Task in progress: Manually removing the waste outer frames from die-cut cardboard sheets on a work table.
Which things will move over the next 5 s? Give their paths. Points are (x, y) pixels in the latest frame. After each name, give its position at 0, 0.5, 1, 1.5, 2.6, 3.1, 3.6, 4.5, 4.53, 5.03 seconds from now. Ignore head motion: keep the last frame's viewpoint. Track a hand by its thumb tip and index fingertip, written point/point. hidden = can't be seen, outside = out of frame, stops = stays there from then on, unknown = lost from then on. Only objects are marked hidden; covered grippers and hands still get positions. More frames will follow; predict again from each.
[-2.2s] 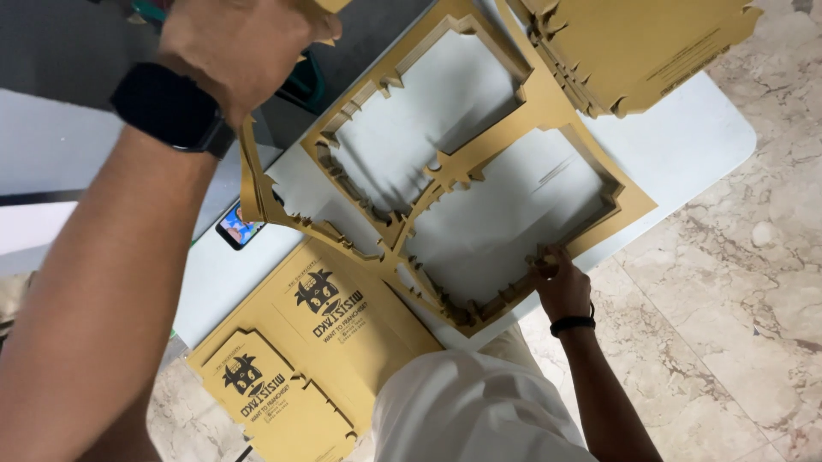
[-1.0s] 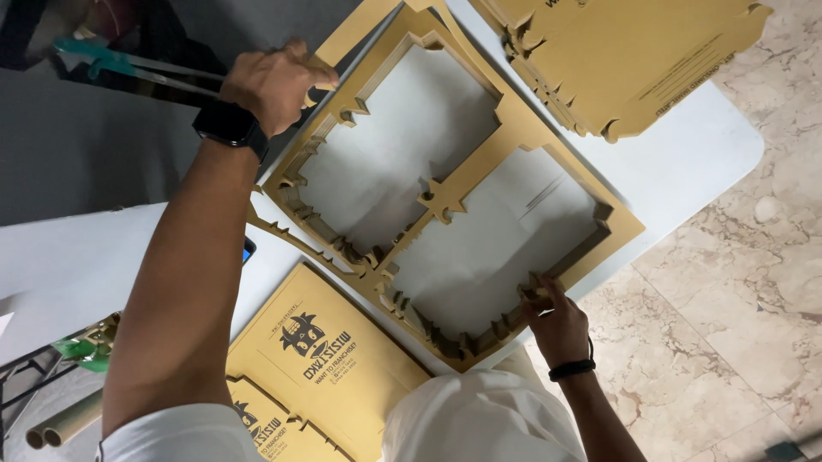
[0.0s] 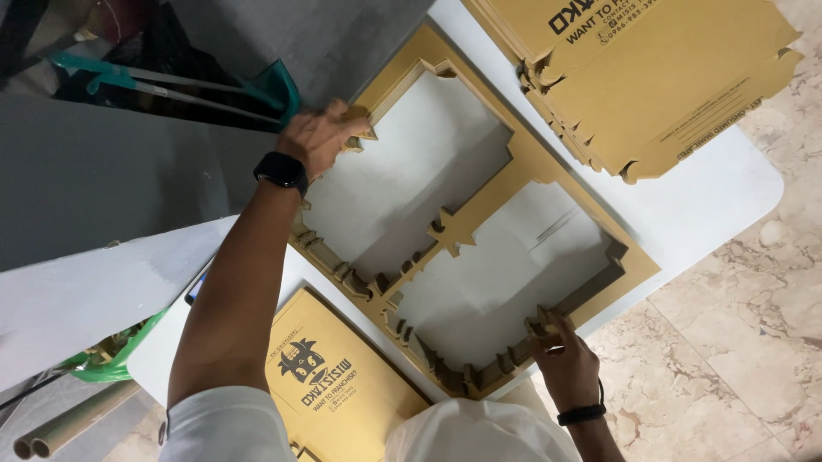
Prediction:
bunch of die-cut printed box blanks: (303, 454) (303, 454) (303, 454) (303, 454) (303, 454) (303, 454) (303, 454) (303, 454) (303, 454) outside
left hand: (322, 141)/(368, 127) (335, 141)/(370, 132) (335, 147)/(369, 107) (401, 299)/(393, 289) (319, 446)/(312, 431) outside outside outside outside outside
right hand: (532, 339)/(546, 315) (530, 344)/(544, 310) (527, 331)/(540, 311) (532, 329)/(550, 308) (500, 380)/(503, 374) (434, 369)/(440, 357) (430, 373)/(436, 360) (405, 430)/(398, 412) (402, 436)/(396, 416) outside/(409, 441)

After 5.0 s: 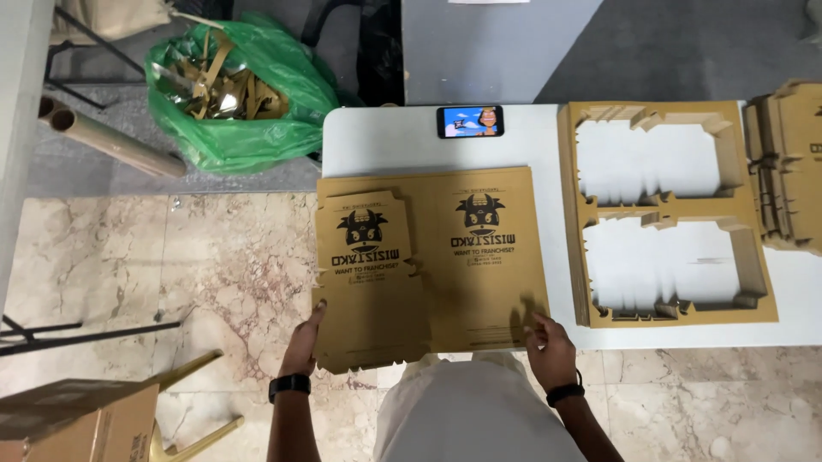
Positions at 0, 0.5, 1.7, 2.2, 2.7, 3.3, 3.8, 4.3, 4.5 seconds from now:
bunch of die-cut printed box blanks: (370, 278) (439, 273) outside (776, 160) stops
left hand: (324, 300)/(334, 309) (423, 282)/(406, 327) unknown
right hand: (528, 330)/(535, 314) (536, 350)/(524, 327) outside outside (537, 323)/(547, 313) (527, 347)/(545, 299) (527, 326)/(537, 321) stops

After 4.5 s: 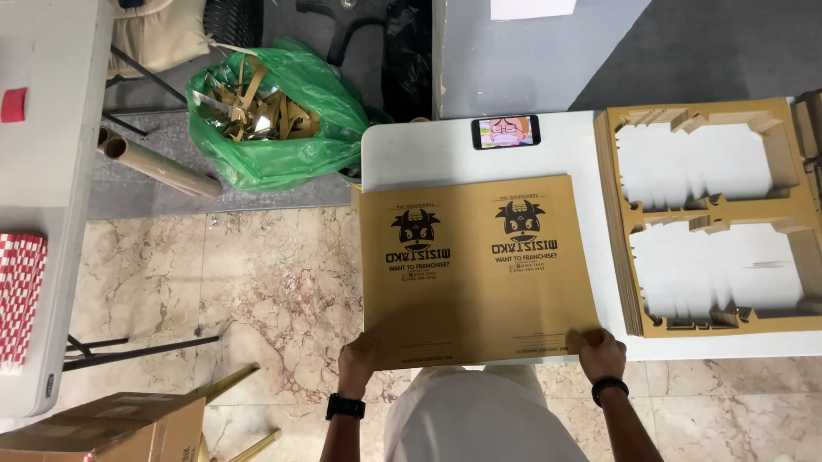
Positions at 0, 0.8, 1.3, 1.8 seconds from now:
left hand: (375, 341)/(375, 342) (378, 340)/(367, 340) (373, 329)/(375, 340) (383, 326)/(375, 312)

